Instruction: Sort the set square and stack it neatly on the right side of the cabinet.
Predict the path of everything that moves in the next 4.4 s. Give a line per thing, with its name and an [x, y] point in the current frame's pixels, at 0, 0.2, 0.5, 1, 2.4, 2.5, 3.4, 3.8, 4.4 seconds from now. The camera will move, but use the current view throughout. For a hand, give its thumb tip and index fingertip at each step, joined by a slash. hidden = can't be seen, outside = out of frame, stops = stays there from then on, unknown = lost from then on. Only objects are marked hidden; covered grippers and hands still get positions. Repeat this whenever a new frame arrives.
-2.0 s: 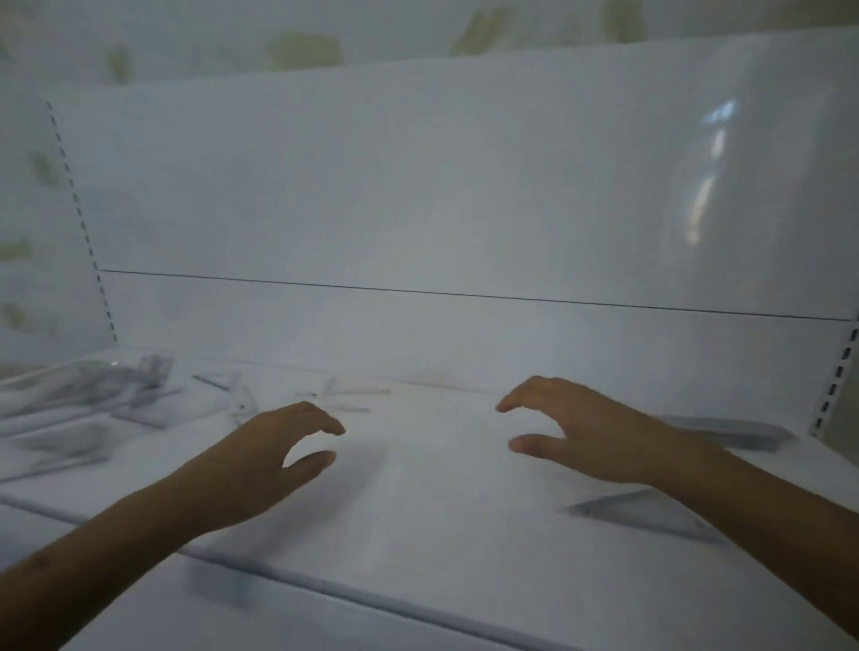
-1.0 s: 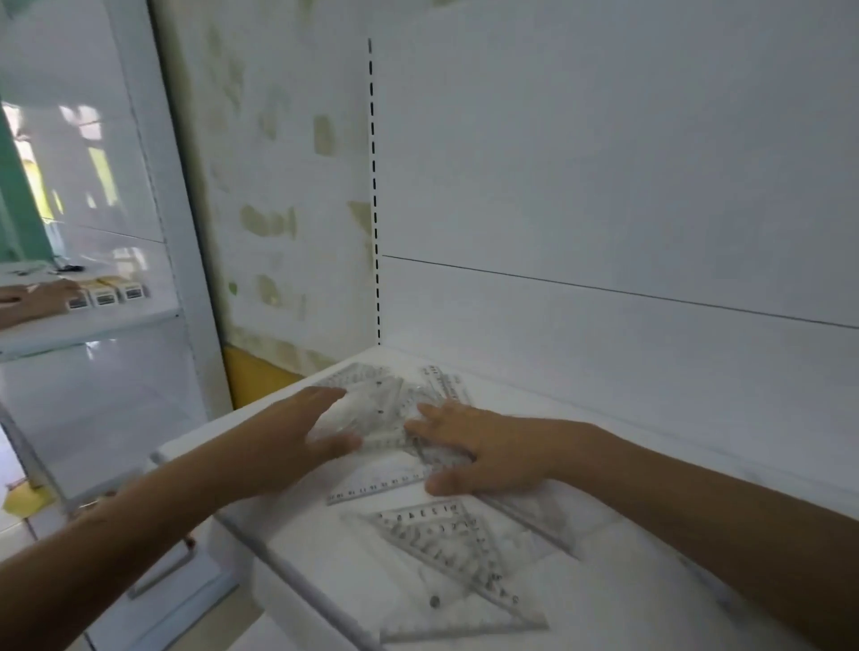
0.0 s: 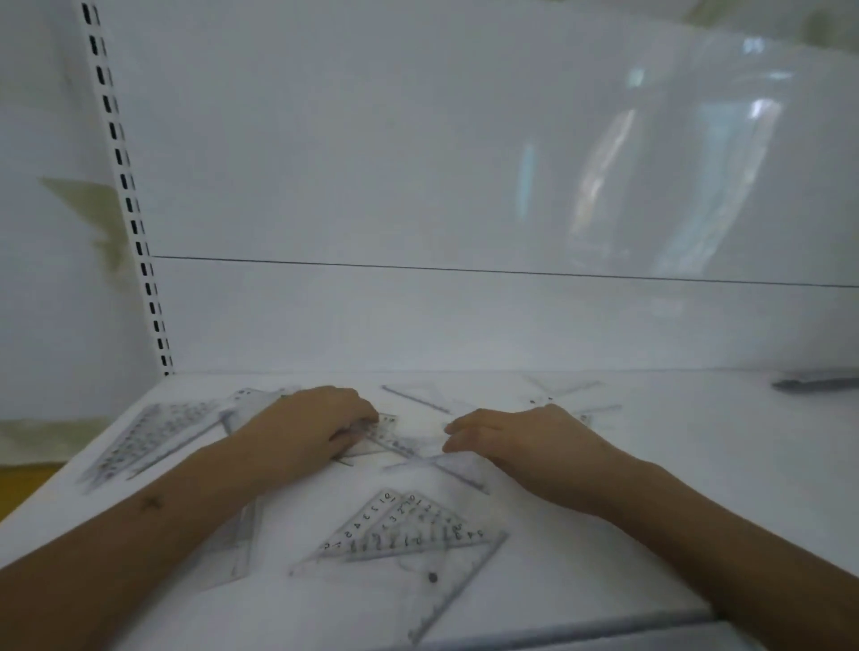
clear ruler with black numbers: [383, 436] [381, 438] [393, 443] [436, 422] outside outside [840, 375] [813, 385] hidden
clear straight ruler: [432, 460] [444, 468] [466, 470] [476, 478] outside outside outside outside hidden
left hand: [367, 422]/[386, 407] [381, 429]/[395, 418] [387, 426]/[394, 426] [415, 421]/[441, 424] outside outside outside/[796, 350] [796, 421]/[753, 404] [850, 424]/[796, 411]
right hand: [486, 452]/[446, 453] [513, 459]/[469, 457] [529, 469]/[512, 469] [500, 467]/[495, 454] unknown

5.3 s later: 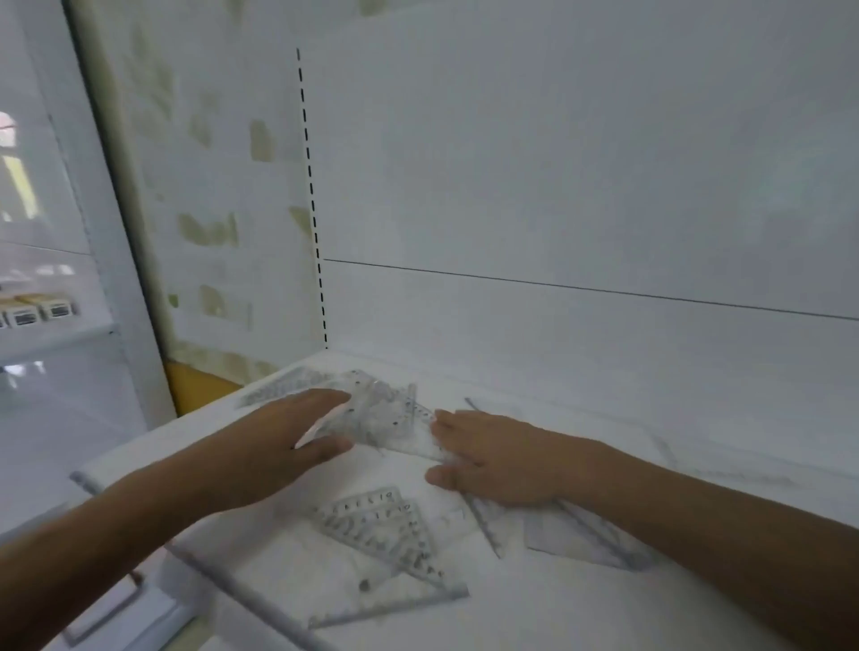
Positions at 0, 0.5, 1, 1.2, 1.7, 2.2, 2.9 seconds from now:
clear ruler with printed table: [409, 407] [428, 410] [430, 418] [426, 422] [430, 426] [413, 415] [414, 421]
clear ruler with faint markings: hidden [423, 434] [423, 434] [431, 449] [417, 446] [454, 448] [447, 451]
left hand: [352, 439]/[370, 390] [430, 415]/[444, 394] [438, 414]/[438, 414] [411, 405]/[442, 407] [444, 411]/[457, 411] [373, 402]/[411, 393] [406, 423]/[397, 416]
right hand: [431, 470]/[434, 415] [461, 436]/[436, 420] [446, 451]/[466, 433] [481, 459]/[493, 449] [454, 464]/[467, 442] [520, 462]/[526, 442] [493, 457]/[501, 444]

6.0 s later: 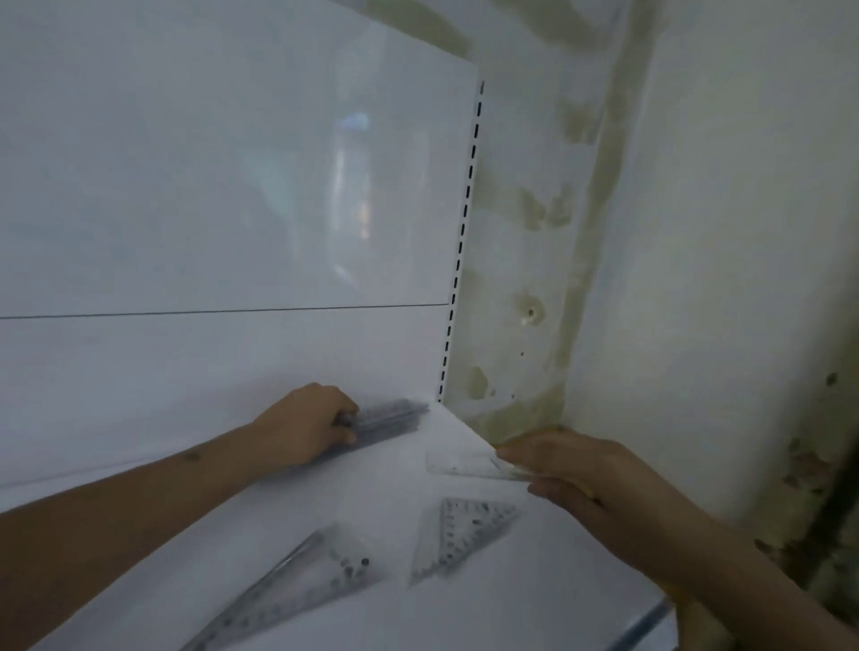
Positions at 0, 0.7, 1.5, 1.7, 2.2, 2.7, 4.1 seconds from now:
clear ruler with printed table: [376, 415] [299, 450] hidden hidden hidden hidden hidden
clear ruler with faint markings: [483, 466] [314, 428] hidden hidden hidden hidden hidden
left hand: [350, 432]/[333, 434] [152, 508]/[155, 503] unknown
right hand: [527, 482]/[495, 450] [349, 426]/[331, 417] unknown

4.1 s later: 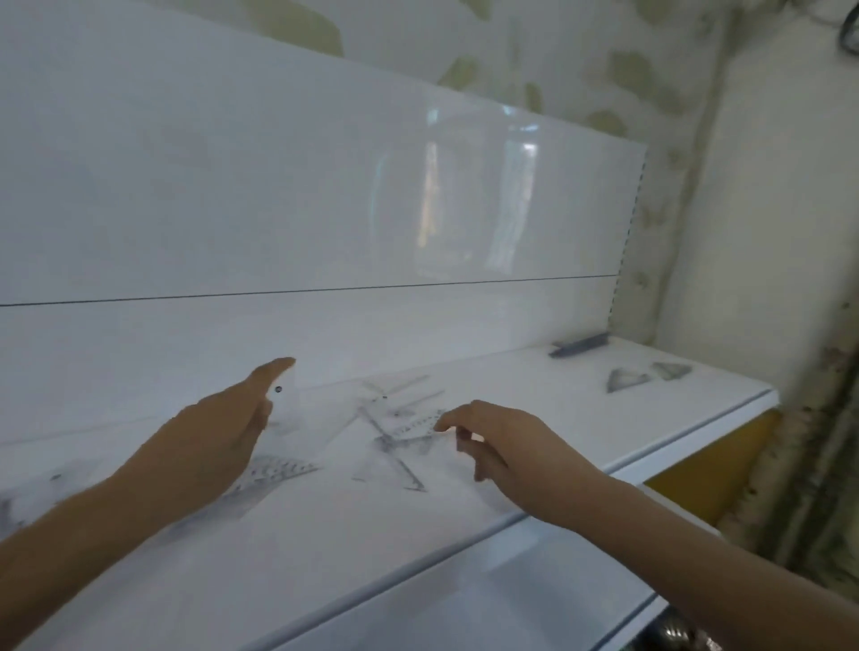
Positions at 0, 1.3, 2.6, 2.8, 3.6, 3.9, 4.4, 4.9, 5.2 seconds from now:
clear narrow set square: [275, 403] [640, 354] [604, 390] [604, 390] [604, 390] [604, 390] [604, 390] hidden hidden
clear narrow set square: [436, 440] [744, 368] [635, 334] [636, 335] [641, 359] [637, 352] [629, 375] hidden hidden
left hand: [272, 402]/[298, 362] [681, 357]/[653, 342] [628, 357]/[631, 346] [619, 357]/[630, 354] [593, 357]/[603, 363] [568, 361]/[583, 364] [582, 365]/[588, 368] [578, 365]/[556, 364] [509, 474]/[492, 464]
right hand: [464, 431]/[434, 427] [759, 356]/[741, 357] [638, 325]/[637, 319] [639, 331]/[646, 328] [636, 338]/[647, 337] [647, 340]/[638, 337] [647, 359]/[634, 362] [631, 370]/[603, 345] [584, 412]/[533, 396]

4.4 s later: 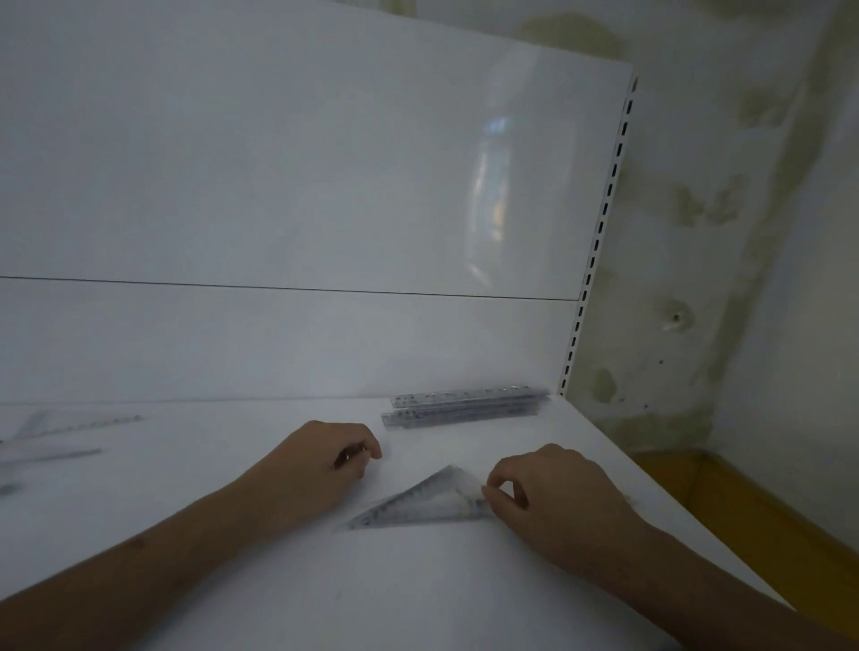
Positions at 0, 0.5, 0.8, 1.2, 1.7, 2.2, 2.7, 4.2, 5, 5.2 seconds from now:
pile of clear set squares: hidden outside outside outside outside outside outside [46, 552] stops
left hand: [360, 454]/[378, 462] [69, 487]/[119, 464] outside outside outside outside outside outside outside outside
right hand: [478, 475]/[480, 470] [278, 517]/[279, 440] outside outside outside outside outside outside outside outside

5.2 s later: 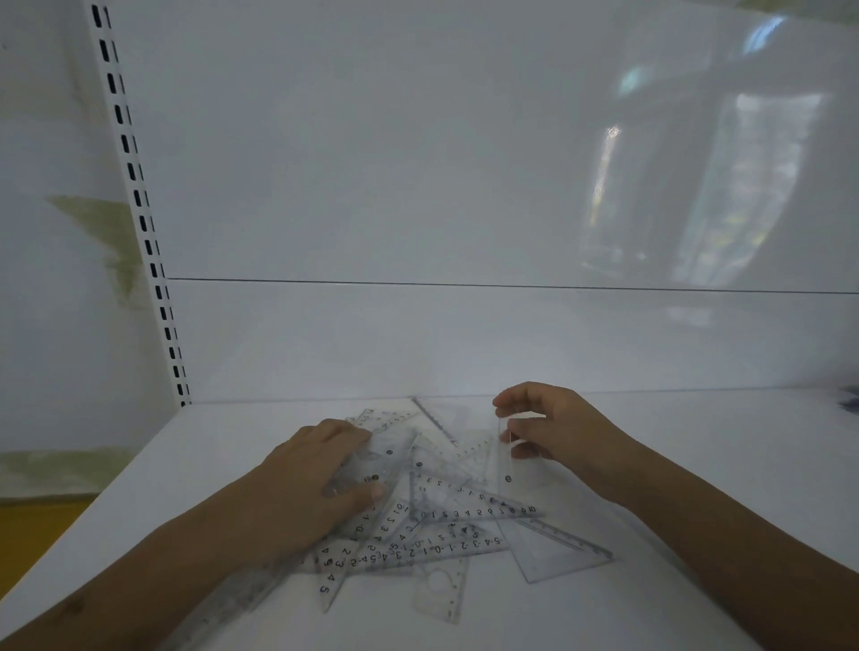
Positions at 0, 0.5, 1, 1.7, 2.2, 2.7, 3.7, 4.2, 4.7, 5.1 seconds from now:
clear faintly marked set square: [510, 450] [502, 441] [501, 447] [480, 451] [514, 465] [839, 567] outside outside outside outside
clear set square with dot: [376, 463] [386, 457] [390, 461] [386, 457] [397, 447] [492, 453] outside outside outside outside
left hand: [385, 483]/[385, 420] [386, 472]/[394, 417] [398, 484]/[399, 408] [378, 460]/[398, 394] [390, 482]/[399, 411] [464, 497]/[459, 463] outside outside outside outside
right hand: [513, 427]/[494, 410] [511, 430]/[488, 381] [519, 414]/[483, 396] [477, 459]/[451, 439] [521, 433]/[499, 437] outside/[787, 511] outside outside outside outside

